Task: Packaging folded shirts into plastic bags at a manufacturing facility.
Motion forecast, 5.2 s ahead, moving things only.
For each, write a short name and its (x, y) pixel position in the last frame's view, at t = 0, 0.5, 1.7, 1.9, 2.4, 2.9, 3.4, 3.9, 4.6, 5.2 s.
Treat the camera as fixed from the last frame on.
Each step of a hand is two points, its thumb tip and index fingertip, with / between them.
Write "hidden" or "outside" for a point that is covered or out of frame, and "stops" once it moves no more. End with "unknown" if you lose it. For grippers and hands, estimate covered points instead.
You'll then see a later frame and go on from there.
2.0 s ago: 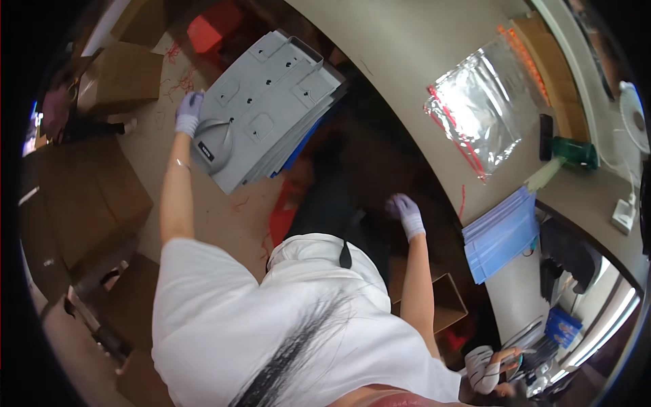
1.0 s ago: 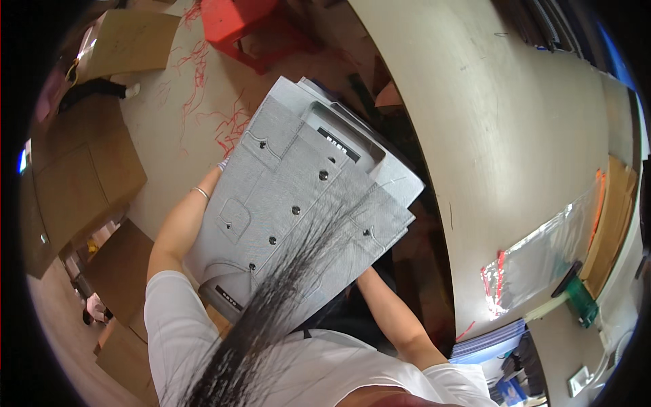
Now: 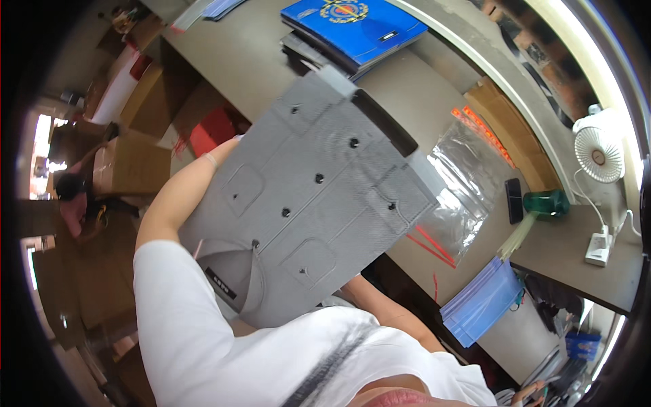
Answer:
stack of gray and blue paper shirts: (305, 193) (328, 136) (344, 139) stops
gray paper shirt: (302, 196) (326, 132) (486, 244) (484, 283) (482, 313) (484, 309) (471, 336) (444, 296) (418, 331) (415, 317)
clear plastic bag with orange header: (463, 183) (463, 183) (460, 195) (460, 198) (471, 204) (471, 204) (455, 197) (450, 186) (457, 208) (457, 200)
right hand: (314, 236)/(299, 237) (314, 179)/(307, 181) (466, 323)/(468, 318) (475, 342)/(479, 336) (480, 358)/(494, 347) (453, 372)/(454, 364) (433, 365)/(440, 368) (414, 342)/(426, 344) (424, 383)/(431, 374) (428, 367)/(432, 354)

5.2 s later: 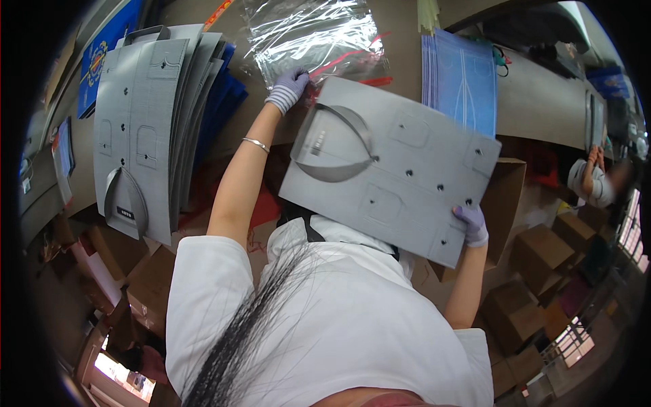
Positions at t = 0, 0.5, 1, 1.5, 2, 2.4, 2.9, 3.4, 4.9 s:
gray paper shirt: (397, 168) (393, 130) (402, 112) (400, 98) (400, 103) (404, 102) (358, 109) (350, 112) (347, 54)
clear plastic bag with orange header: (310, 36) (311, 41) (313, 41) (310, 43) (298, 30) (305, 35) (309, 40) (319, 49) (348, 53)
left hand: (304, 75)/(305, 76) (298, 93)/(293, 87) (301, 104)/(288, 96) (299, 92)/(294, 89) (284, 102)/(285, 102) (304, 102)/(301, 99) (281, 95)/(282, 93) (287, 91)/(285, 92) (350, 123)/(348, 112)
right hand: (458, 208)/(454, 188) (445, 175)/(441, 157) (449, 160)/(446, 145) (447, 141)/(446, 125) (447, 156)/(443, 148) (449, 157)/(438, 147) (401, 164)/(399, 168) (401, 62)/(403, 58) (475, 130)/(491, 134)

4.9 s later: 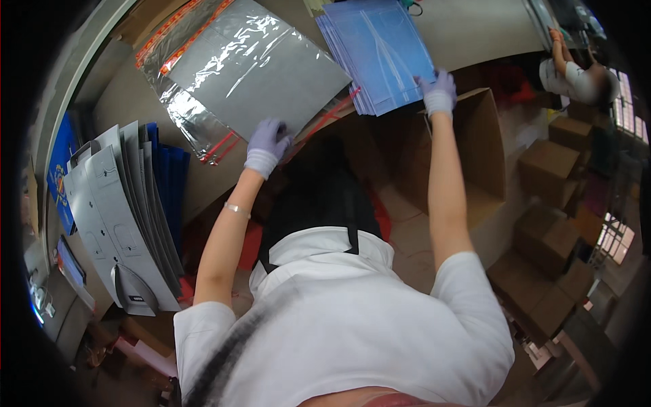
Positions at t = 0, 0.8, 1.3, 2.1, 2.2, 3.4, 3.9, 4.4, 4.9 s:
gray paper shirt: (259, 73) (227, 75) (227, 75) (241, 70) (276, 84) (277, 125) (256, 95) (361, 54) (474, 33)
clear plastic bag with orange header: (259, 71) (222, 76) (222, 76) (252, 72) (276, 84) (277, 125) (254, 90) (355, 42) (470, 28)
blue paper jeans: (381, 51) (390, 56) (381, 118) (274, 156) (244, 106) (248, 112) (231, 89) (258, 44) hidden
left hand: (288, 135)/(282, 126) (303, 78)/(298, 57) (233, 143)/(223, 133) (277, 120)/(274, 115) (279, 133)/(278, 128) (247, 174)/(256, 175) (201, 178)/(211, 160) (202, 172)/(213, 155) (182, 165)/(173, 160)
right hand: (417, 81)/(436, 78) (446, 76)/(450, 75) (461, 146)/(457, 140) (355, 152)/(348, 155) (327, 111)/(321, 112) (486, 144)/(488, 143) (325, 107)/(324, 109) (429, 78)/(428, 64) (472, 53)/(470, 52)

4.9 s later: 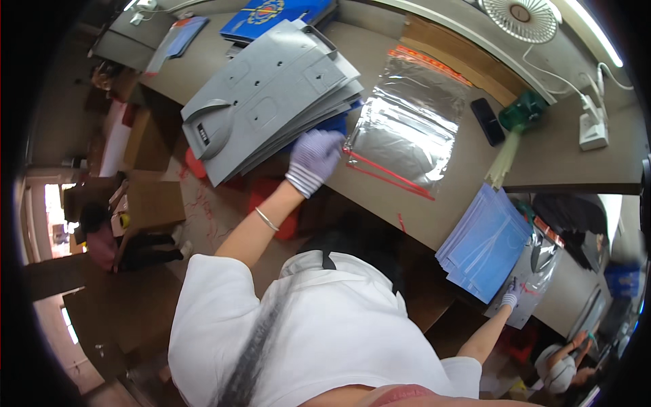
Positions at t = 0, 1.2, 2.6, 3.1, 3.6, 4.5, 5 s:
gray paper shirt: (259, 94) (497, 277) (415, 225) (412, 263) (405, 271) (416, 236) (413, 231)
clear plastic bag with orange header: (409, 122) (403, 122) (399, 137) (395, 144) (387, 148) (390, 141) (395, 148)
left hand: (340, 147)/(340, 137) (384, 160)/(387, 156) (377, 116)/(379, 119) (368, 142)/(365, 137) (355, 156)/(353, 150) (340, 174)/(339, 170) (356, 202)/(353, 199)
right hand: (518, 281)/(518, 279) (470, 344)/(482, 341) (410, 294)/(419, 284) (446, 313)/(448, 306) (445, 319)/(446, 310) (428, 297)/(436, 289) (413, 294)/(419, 288)

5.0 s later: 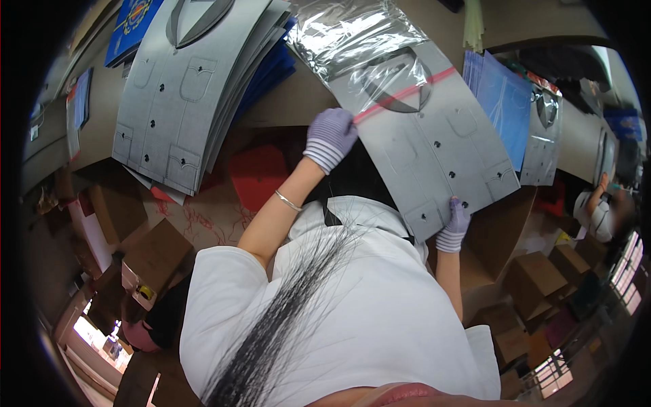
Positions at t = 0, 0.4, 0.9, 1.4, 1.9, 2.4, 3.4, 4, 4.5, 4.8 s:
gray paper shirt: (427, 130) (398, 119) (408, 116) (395, 92) (377, 88) (429, 52) (379, 53) stops
clear plastic bag with orange header: (366, 51) (359, 42) (379, 31) (379, 57) (376, 86) (429, 51) (381, 57) (376, 59) (390, 56) (386, 59)
blue paper jeans: (503, 105) (503, 105) (503, 105) (503, 105) (503, 105) (503, 105) (488, 114) (483, 153) (401, 146) (405, 124)
left hand: (352, 124)/(347, 122) (335, 79)/(335, 83) (354, 65)/(350, 64) (341, 98)/(341, 98) (352, 167)/(349, 168) (376, 189)/(379, 189) (349, 172)/(348, 172) (385, 100)/(386, 92) (396, 95)/(399, 91) (383, 93)/(384, 90)
right hand: (455, 198)/(456, 190) (406, 202)/(408, 209) (445, 50)/(449, 48) (451, 93)/(449, 89) (433, 148)/(423, 154) (460, 126)/(458, 105) (505, 155)/(510, 156) (504, 210)/(502, 205) (434, 187)/(429, 183) (451, 162)/(447, 158)

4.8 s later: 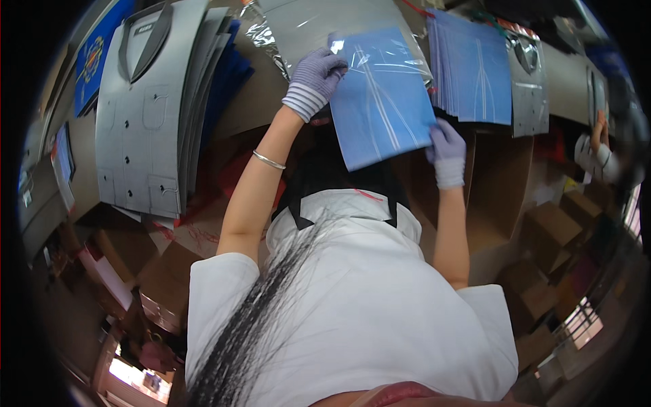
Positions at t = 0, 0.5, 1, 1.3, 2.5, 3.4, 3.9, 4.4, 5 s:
gray paper shirt: (325, 25) (360, 53) (355, 67) (355, 69) (342, 69) (342, 33) (554, 151) (520, 89) (593, 113)
gray paper shirt: (137, 112) (137, 112) (137, 112) (137, 112) (137, 112) (137, 112) (137, 112) (137, 112) (335, 66)
clear plastic bag with orange header: (341, 36) (360, 50) (350, 66) (348, 71) (334, 69) (344, 28) (553, 151) (520, 89) (594, 113)
blue paper jeans: (378, 97) (337, 25) (335, 43) (333, 48) (326, 47) (327, 3) (482, 64) (530, 103) (600, 125)
left hand: (343, 70)/(344, 67) (362, 77)/(364, 73) (309, 124)/(319, 131) (313, 122)/(318, 123) (304, 116)/(314, 122) (259, 94)/(278, 81) (257, 92)/(276, 88) (219, 86)/(207, 76) unknown
right hand: (434, 126)/(429, 123) (410, 76)/(402, 64) (342, 132)/(339, 121) (322, 132)/(324, 125) (517, 192)/(522, 191) (373, 46)/(382, 44) (600, 163)/(596, 157) (522, 54)/(521, 52) (320, 122)/(340, 67)

